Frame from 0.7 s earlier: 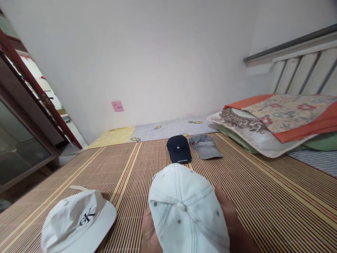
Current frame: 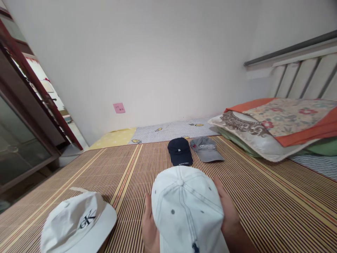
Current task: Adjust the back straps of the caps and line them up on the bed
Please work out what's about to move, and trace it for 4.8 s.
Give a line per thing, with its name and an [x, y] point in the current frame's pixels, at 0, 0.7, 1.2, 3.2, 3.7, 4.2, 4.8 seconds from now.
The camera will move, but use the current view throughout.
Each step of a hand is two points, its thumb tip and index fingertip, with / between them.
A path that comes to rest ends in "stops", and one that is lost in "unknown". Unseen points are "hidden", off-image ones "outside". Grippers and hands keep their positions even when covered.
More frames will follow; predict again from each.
white cap with small navy logo: [187, 212] [184, 211] [182, 211] [180, 210] [173, 210] [187, 208] [192, 207]
right hand: [210, 173]/[187, 175] [208, 176]/[185, 182] [212, 178]/[189, 180] [199, 177]/[181, 180] [193, 177]/[177, 181] [204, 171]/[188, 171] [209, 172]/[195, 170]

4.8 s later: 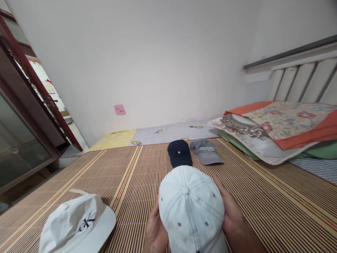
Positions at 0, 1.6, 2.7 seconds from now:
white cap with small navy logo: [191, 211] [199, 183] [153, 153]
left hand: [163, 196]/[172, 191] [180, 215]/[186, 209] [150, 164]/[148, 161]
right hand: [209, 175]/[194, 173] [253, 166]/[230, 166] [219, 175]/[214, 177]

